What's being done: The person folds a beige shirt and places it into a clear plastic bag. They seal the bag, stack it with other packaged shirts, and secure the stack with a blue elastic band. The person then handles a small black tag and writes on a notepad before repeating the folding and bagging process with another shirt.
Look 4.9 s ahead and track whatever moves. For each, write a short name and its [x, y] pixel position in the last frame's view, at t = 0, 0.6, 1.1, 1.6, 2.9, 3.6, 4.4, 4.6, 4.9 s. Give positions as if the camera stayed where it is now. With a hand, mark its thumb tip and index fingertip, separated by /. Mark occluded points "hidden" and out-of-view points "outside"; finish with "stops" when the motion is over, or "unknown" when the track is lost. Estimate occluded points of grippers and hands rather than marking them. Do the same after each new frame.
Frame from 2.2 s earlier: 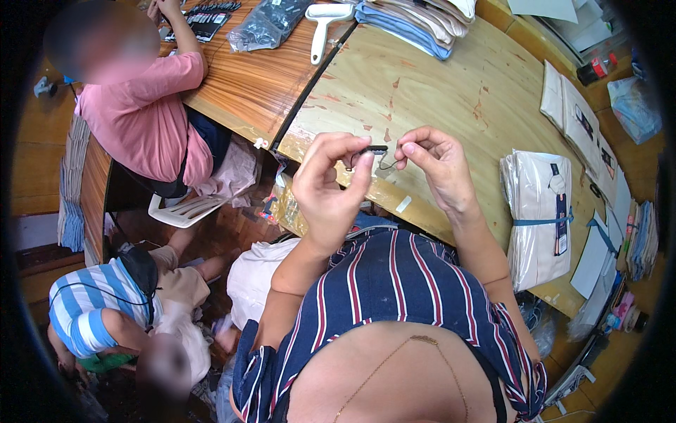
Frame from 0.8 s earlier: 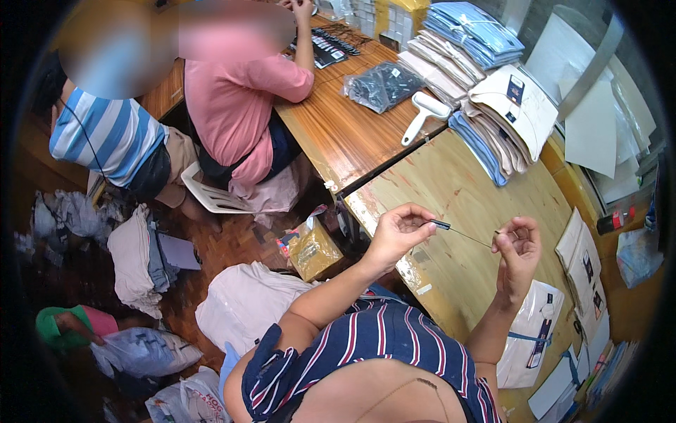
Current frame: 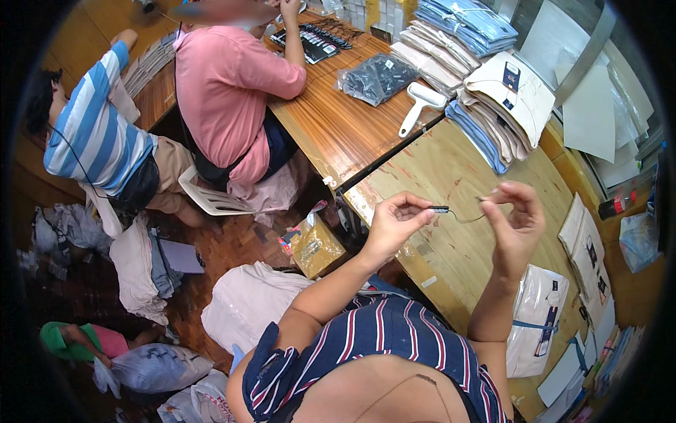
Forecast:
small black tag with string: [439, 209] [506, 225] [500, 239] [486, 238] [483, 234] stops
left hand: [433, 215]/[428, 206] [350, 178]/[347, 172] outside [440, 171]/[435, 149] unknown
right hand: [486, 204]/[502, 187] [558, 202]/[570, 194] [542, 209]/[556, 199] [497, 230]/[498, 223] [490, 234]/[489, 228] stops

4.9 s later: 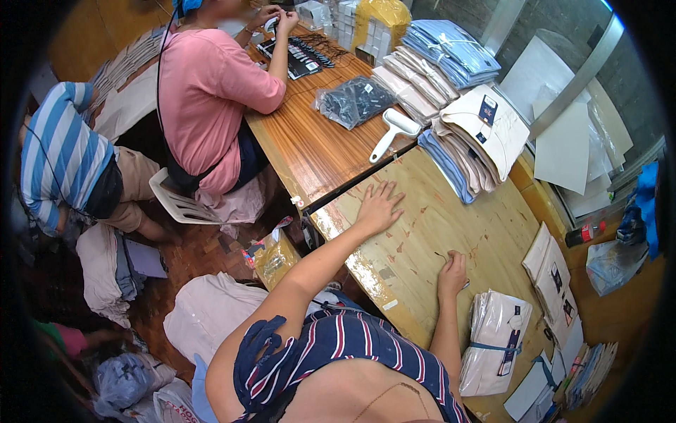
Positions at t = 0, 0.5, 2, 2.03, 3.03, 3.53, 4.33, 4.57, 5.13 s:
bundle of bagged shirts tied with blue band: [495, 344] [495, 344] [495, 344] [495, 344] [491, 343] [511, 315] [477, 304] [483, 392] outside
left hand: [402, 210]/[403, 193] [402, 211]/[403, 193] [335, 145]/[330, 138] [339, 144]/[334, 134] [483, 329]/[474, 320] [467, 329]/[469, 297] [443, 278]/[442, 248] [474, 365]/[503, 328] outside
right hand: [452, 261]/[452, 254] [452, 261]/[451, 254] [439, 291]/[443, 281] [446, 301]/[450, 293] [507, 354]/[499, 347] [492, 358]/[514, 333] [469, 341]/[475, 328] [448, 412]/[447, 395] outside

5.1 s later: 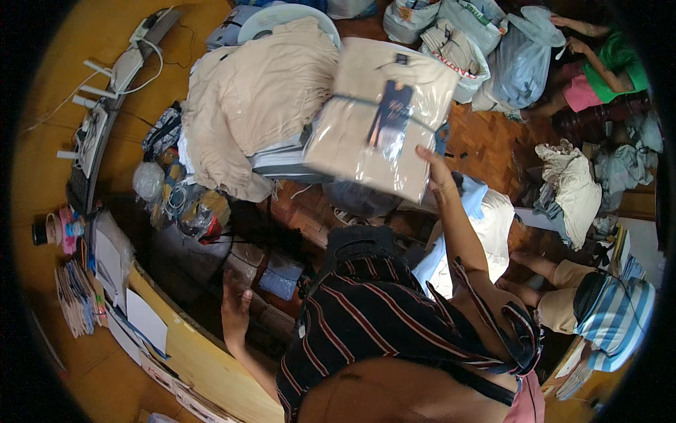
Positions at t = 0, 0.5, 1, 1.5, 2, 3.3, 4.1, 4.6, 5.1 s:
orange pen: hidden hidden [81, 257] [81, 257] [84, 253] [103, 269] [105, 274] hidden hidden
left hand: [250, 291]/[230, 271] [263, 280]/[249, 271] [296, 292]/[282, 285] [234, 335]/[224, 331] [226, 350]/[220, 349] [227, 351]/[224, 350] [217, 342]/[215, 345] outside outside
right hand: [417, 147]/[406, 144] [466, 133]/[460, 134] [344, 61]/[348, 52] [97, 238]/[97, 238] [86, 237]/[86, 234] [115, 277]/[114, 274] [102, 273]/[99, 276] [161, 372]/[162, 376] outside

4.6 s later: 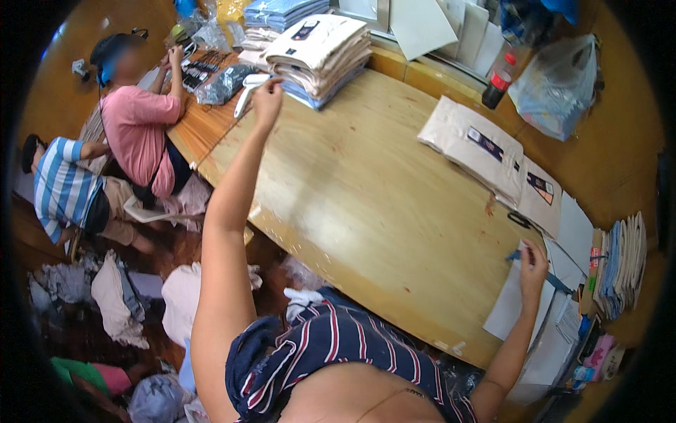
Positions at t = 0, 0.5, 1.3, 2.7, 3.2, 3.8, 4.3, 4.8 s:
folded beige shirt with navy hang tag: [315, 37] [322, 42] [324, 58] [414, 240] [412, 233] stops
clear plastic bag: hidden hidden hidden [554, 312] [487, 268] [480, 272] [486, 264] [485, 268]
white cardboard sheet: hidden hidden hidden [556, 304] [489, 264] [486, 264] [491, 252] [492, 255]
left hand: [277, 87]/[280, 83] [283, 54]/[275, 62] [280, 76]/[274, 65] [419, 274]/[435, 250] [465, 262]/[482, 260] [476, 334]/[490, 327] [487, 322]/[498, 320] [479, 308]/[491, 301]
right hand: [524, 247]/[526, 237] [340, 60]/[339, 65] [342, 83]/[347, 80] [540, 327]/[540, 325] [488, 340]/[495, 327] [484, 340]/[489, 337] [479, 349]/[482, 346] [480, 332]/[486, 329]

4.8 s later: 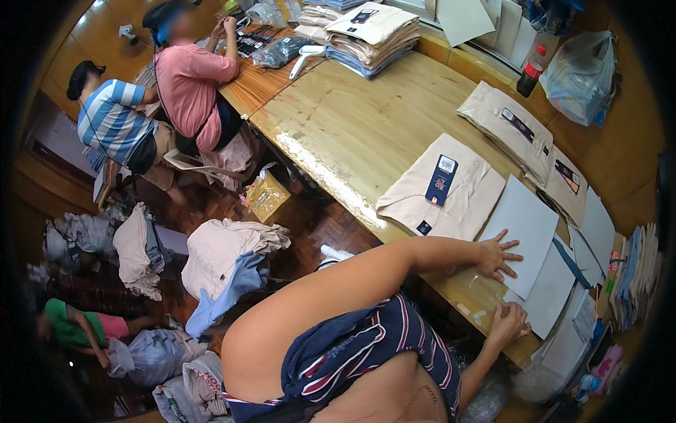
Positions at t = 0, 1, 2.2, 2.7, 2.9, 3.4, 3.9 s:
clear plastic bag: [511, 245] [513, 244] [494, 278] [485, 292] [483, 300] [493, 260] [398, 177]
white cardboard sheet: [519, 233] [521, 236] [497, 267] [484, 288] [482, 298] [480, 269] [587, 245]
left hand: [502, 282]/[514, 278] [503, 289]/[518, 284] [483, 310]/[500, 298] [500, 238]/[500, 224] [506, 250]/[505, 242] [473, 169]/[474, 162] [340, 171]/[343, 159]
right hand: [501, 308]/[507, 306] [485, 307]/[487, 308] [473, 360]/[473, 354] [471, 353]/[477, 351] [469, 356]/[472, 355] [506, 325]/[516, 321] [552, 261]/[567, 267]

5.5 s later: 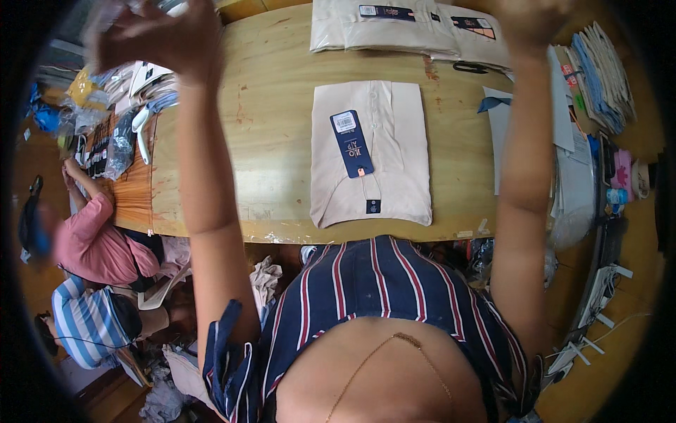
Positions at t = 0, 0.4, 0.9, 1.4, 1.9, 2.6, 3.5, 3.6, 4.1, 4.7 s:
folded beige shirt with navy hang tag: [370, 153] [370, 153] [370, 153] [370, 153] [370, 180] [372, 183] [350, 185] stops
clear plastic bag: hidden [361, 49] [363, 58] [363, 87] [362, 76] [370, 161] [378, 179] [377, 177] stops
left hand: outside [307, 79]/[305, 74] [309, 102]/[308, 99] [310, 149]/[308, 148] [305, 118]/[308, 124] [317, 240]/[319, 242] [414, 181]/[422, 155] [414, 181]/[423, 156] [425, 161]/[425, 133] [425, 165]/[434, 143]
right hand: outside [412, 73]/[408, 74] [414, 93]/[417, 90] [425, 143]/[426, 136] [417, 112]/[415, 111] [429, 224]/[427, 230] [463, 130]/[442, 134] [451, 107]/[435, 114] [428, 117]/[422, 118] [429, 108]/[437, 114]

